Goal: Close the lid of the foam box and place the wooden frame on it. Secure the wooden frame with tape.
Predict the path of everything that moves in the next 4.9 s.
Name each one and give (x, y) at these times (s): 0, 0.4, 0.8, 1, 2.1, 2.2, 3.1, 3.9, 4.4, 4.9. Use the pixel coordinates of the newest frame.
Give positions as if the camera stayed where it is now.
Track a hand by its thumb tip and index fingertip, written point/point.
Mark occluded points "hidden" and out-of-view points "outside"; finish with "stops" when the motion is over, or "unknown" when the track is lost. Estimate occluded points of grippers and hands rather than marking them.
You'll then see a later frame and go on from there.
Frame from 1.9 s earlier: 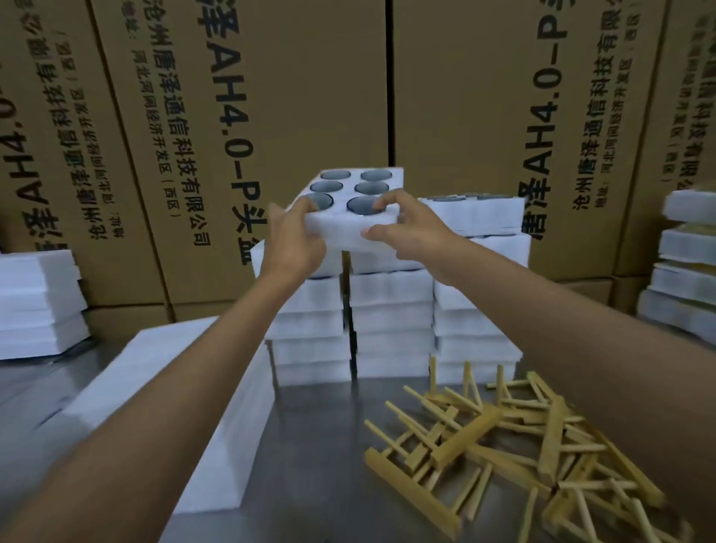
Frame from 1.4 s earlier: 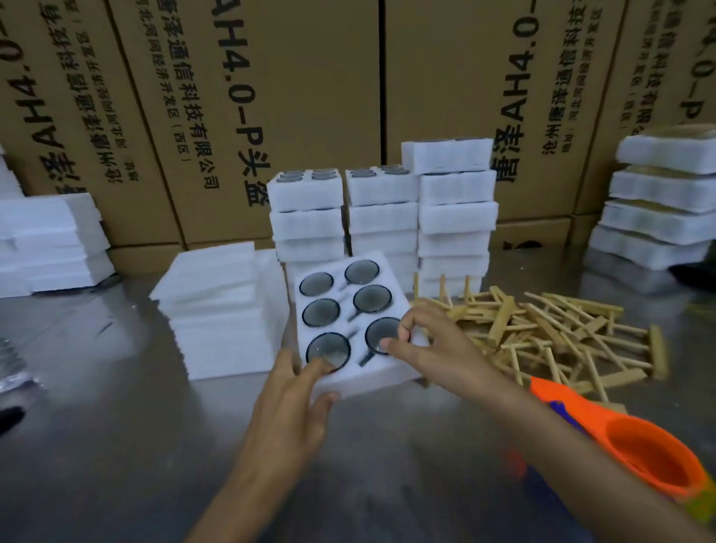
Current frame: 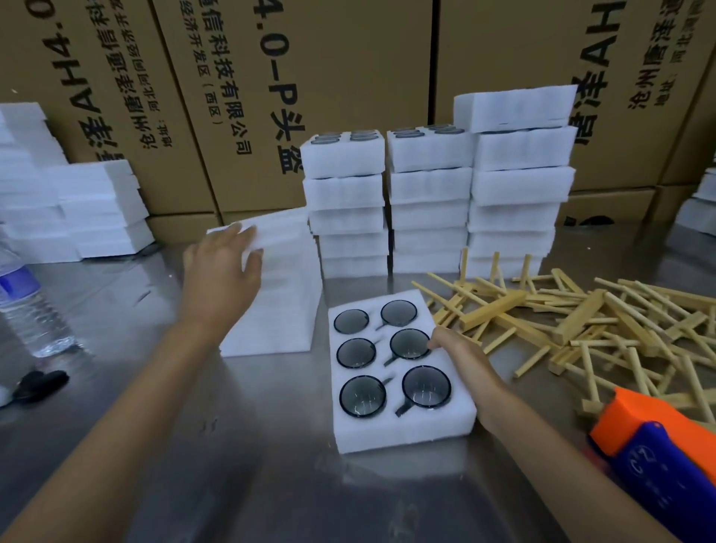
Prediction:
white foam box with six cups: (397, 371) (428, 440) stops
white foam lid sheet: (263, 237) (401, 342) (401, 364) (400, 366) (421, 368) (424, 369) (426, 410) stops
wooden frame with three pegs: hidden hidden hidden hidden (495, 274) (488, 257) (409, 351) (414, 360) (419, 372) (419, 372)
orange and blue tape dispenser: (666, 465) (666, 465) (666, 465) (666, 465) (666, 465) (666, 465) (666, 465) (666, 465) (666, 465) (715, 487)
left hand: (253, 250)/(250, 230) (389, 429)/(404, 374) (430, 433)/(412, 387) (437, 417)/(421, 365) (394, 333)/(358, 302) (394, 333)/(357, 302) (394, 319)/(380, 321) (380, 305)/(381, 319) (382, 312)/(386, 324) (443, 306)/(442, 290)
right hand: (426, 346)/(426, 349) (437, 336)/(432, 350) (441, 335)/(428, 343) (461, 336)/(454, 342) (536, 239)/(507, 240) (525, 225)/(497, 223) (401, 383)/(408, 395) (440, 374)/(453, 364) (500, 380)/(501, 380) (672, 441)/outside

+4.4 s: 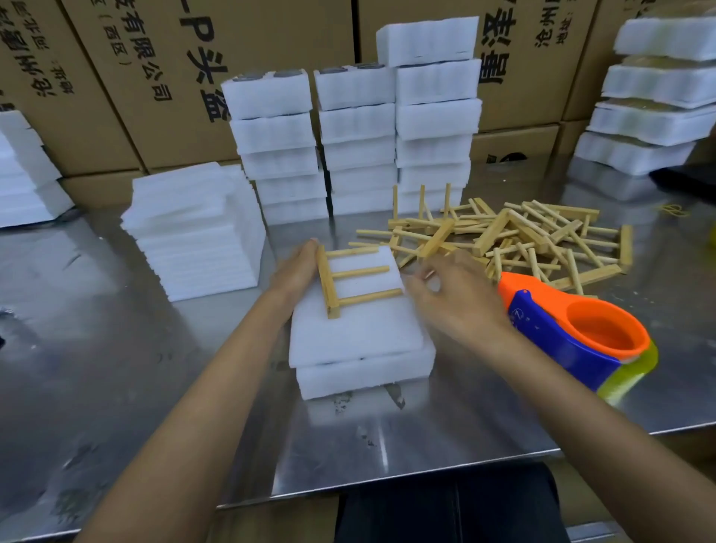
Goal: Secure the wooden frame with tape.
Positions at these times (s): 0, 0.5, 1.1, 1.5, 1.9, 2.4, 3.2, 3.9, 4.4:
orange and blue tape dispenser: (576, 334) (566, 332) (512, 270) (466, 271) (450, 275) (420, 235) (490, 259) (479, 274) (491, 271)
left hand: (317, 237)/(324, 252) (366, 221)/(366, 210) (425, 250)/(443, 241) (411, 238)/(419, 242) (390, 250)/(397, 234) (302, 209)/(290, 193) (231, 309)/(221, 298) (297, 315)/(292, 285) (266, 288)/(254, 276)
right hand: (413, 274)/(416, 277) (532, 298)/(578, 325) (522, 206)/(529, 251) (466, 212)/(480, 255) (457, 219)/(471, 261) (402, 173)/(425, 207) (437, 206)/(471, 228) (429, 224)/(458, 239) (439, 219)/(470, 237)

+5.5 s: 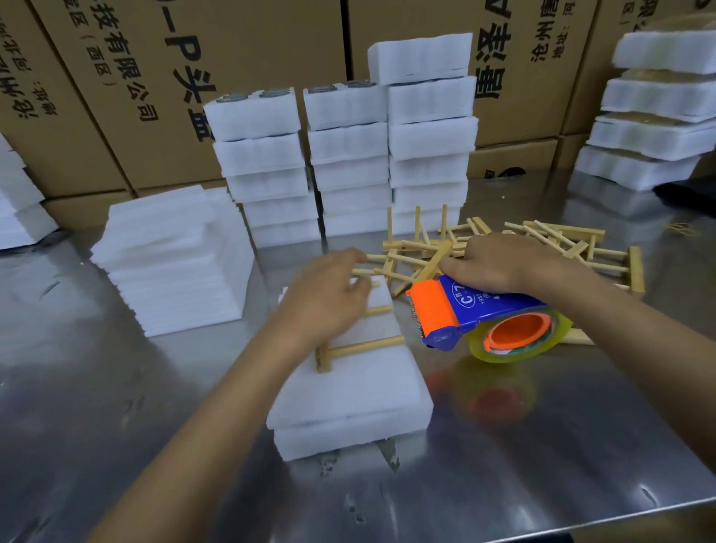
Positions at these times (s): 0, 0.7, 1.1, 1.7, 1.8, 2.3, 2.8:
orange and blue tape dispenser: (490, 317) (528, 321) (559, 320) (546, 326) (539, 331) (530, 331) (562, 357)
left hand: (363, 268)/(367, 255) (396, 282)/(385, 267) (401, 279)/(389, 264) (461, 301)/(460, 321) (461, 307)/(460, 326) (463, 301)/(460, 319) (459, 292)/(469, 304)
right hand: (435, 256)/(470, 281) (474, 260)/(494, 283) (503, 260)/(527, 280) (493, 267)/(526, 289) (483, 271)/(517, 291) (488, 268)/(517, 286) (524, 307)/(566, 344)

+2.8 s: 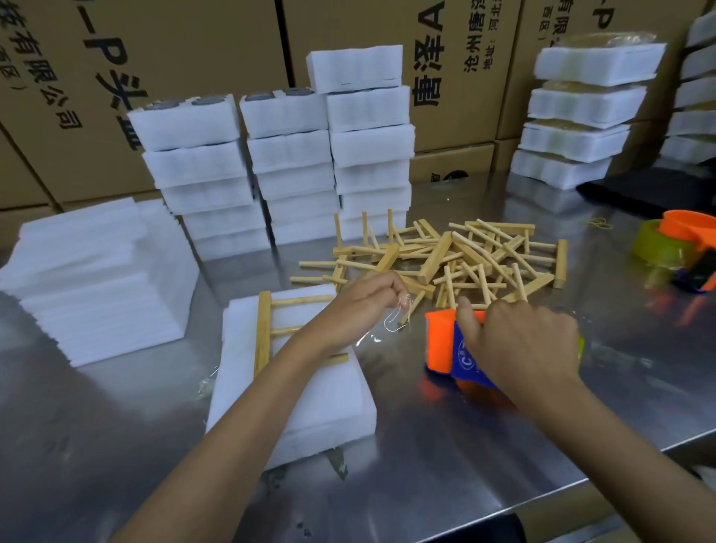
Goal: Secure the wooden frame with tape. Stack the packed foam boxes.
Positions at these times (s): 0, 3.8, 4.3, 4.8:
white foam box with six cups: (355, 68) (355, 68) (339, 48) (319, 22)
left hand: (399, 296)/(408, 307) (273, 286)/(279, 278) (271, 273)/(285, 270) (282, 278)/(294, 277)
right hand: (460, 306)/(499, 337) (235, 199)/(251, 172) unknown

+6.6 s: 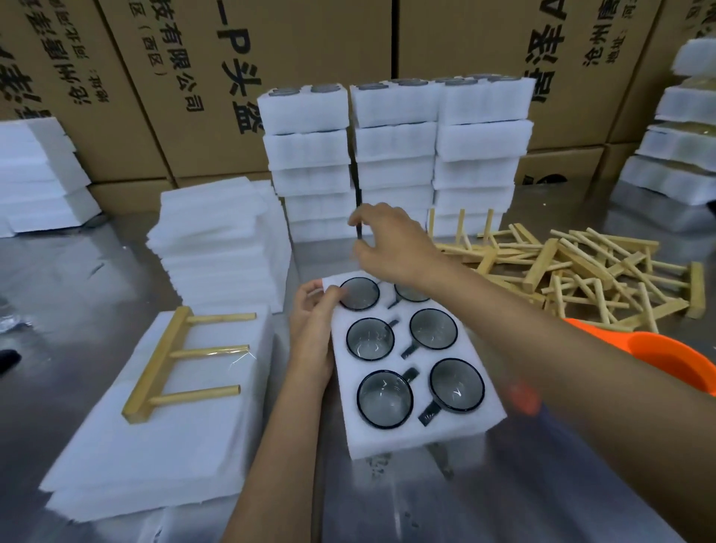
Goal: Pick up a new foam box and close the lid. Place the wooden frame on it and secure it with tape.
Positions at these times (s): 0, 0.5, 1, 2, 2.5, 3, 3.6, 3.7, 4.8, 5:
white foam box with six cups: (411, 360) (395, 364) (410, 369) (423, 371) stops
white foam lid sheet: (206, 210) (208, 211) (282, 132) (415, 337) (419, 337) (414, 326) (412, 343) (412, 342) (445, 350) (445, 350)
wooden frame with three pegs: hidden hidden hidden hidden (484, 276) (453, 175) (391, 322) (393, 321) (410, 337) (431, 328)
left hand: (342, 292)/(331, 285) (329, 293)/(322, 286) (356, 296)/(357, 294) (368, 287)/(364, 274) (381, 297)/(376, 278) (356, 286)/(358, 274) (355, 285)/(367, 274) (354, 283)/(365, 270) (365, 284)/(400, 290) (365, 292)/(361, 298)
right hand: (360, 241)/(351, 221) (272, 213)/(250, 205) (364, 127)/(352, 119) (451, 268)/(445, 276) (465, 280)/(459, 276) (437, 192)/(454, 188) (357, 274)/(377, 287) (363, 269)/(381, 285) (370, 276)/(371, 291) (399, 254)/(393, 265)

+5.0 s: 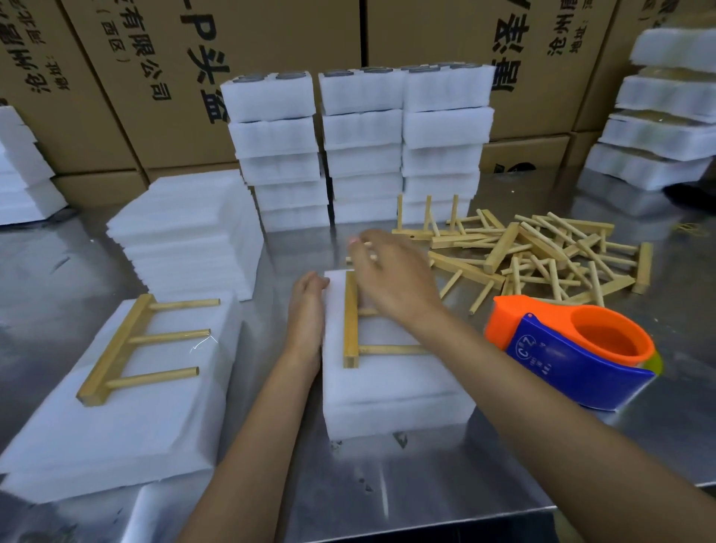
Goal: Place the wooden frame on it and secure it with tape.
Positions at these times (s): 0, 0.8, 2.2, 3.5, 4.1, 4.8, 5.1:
orange and blue tape dispenser: (573, 349) (581, 309) (545, 259) (528, 303) (558, 303) (616, 313) (593, 321)
left hand: (330, 276)/(329, 283) (366, 252)/(368, 227) (256, 271)/(266, 262) (325, 281)/(285, 243) (418, 271)/(408, 256) (512, 291)/(502, 306) (505, 298)/(504, 310)
right hand: (357, 236)/(355, 248) (622, 247)/(602, 293) (497, 194)/(536, 230) (472, 241)/(499, 267) (503, 247)/(517, 272) (553, 253)/(582, 285) (531, 260)/(569, 278)

